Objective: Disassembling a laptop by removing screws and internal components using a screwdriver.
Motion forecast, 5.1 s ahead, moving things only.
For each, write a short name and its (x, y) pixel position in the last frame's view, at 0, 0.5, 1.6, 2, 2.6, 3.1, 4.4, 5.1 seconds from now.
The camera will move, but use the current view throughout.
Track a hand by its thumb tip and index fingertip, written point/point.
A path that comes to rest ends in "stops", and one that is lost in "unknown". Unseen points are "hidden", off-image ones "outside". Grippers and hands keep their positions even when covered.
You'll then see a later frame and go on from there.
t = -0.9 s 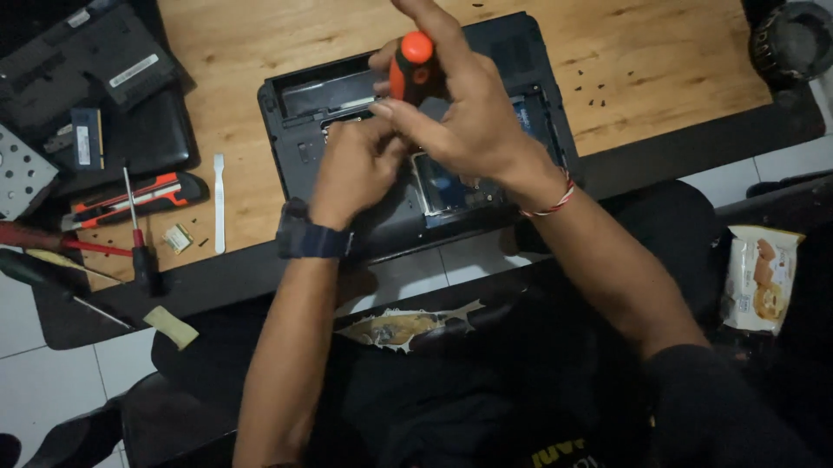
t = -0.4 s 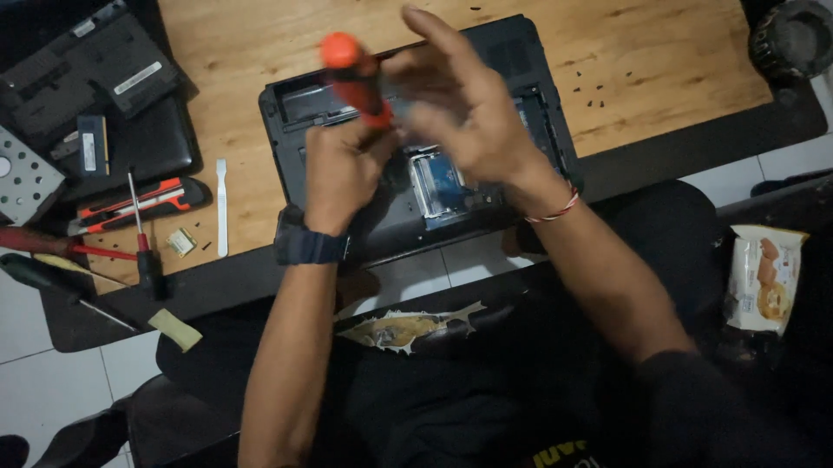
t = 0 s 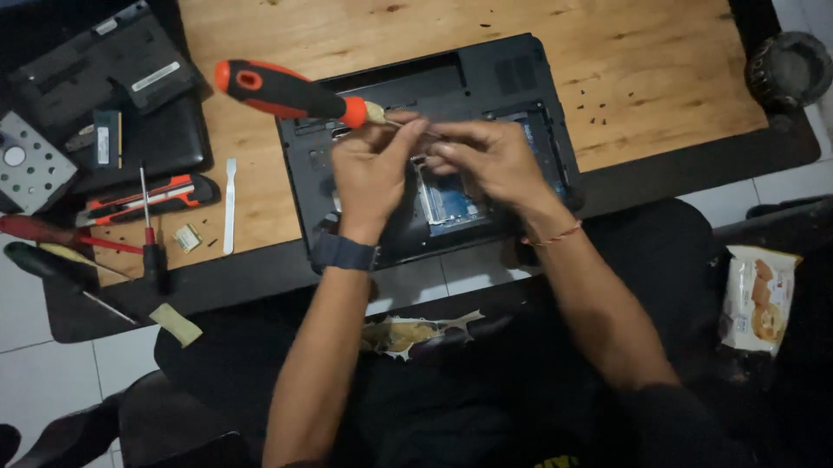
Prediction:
orange and black screwdriver: (312, 101) (211, 127) (248, 83) (223, 91) (230, 79) (226, 72) (197, 69) (183, 100)
left hand: (418, 122)/(415, 116) (288, 185)/(296, 170) (278, 130)/(288, 138) (278, 131)/(285, 124) (280, 129)/(266, 148) (281, 123)/(290, 134) (270, 113)/(266, 124) (241, 198)/(262, 194)
right hand: (447, 146)/(439, 122) (600, 76)/(602, 58) (183, 102)/(203, 51) (173, 79)/(189, 75) (192, 92)/(140, 41) (185, 86)/(172, 42) (254, 108)/(215, 24) (571, 89)/(572, 92)

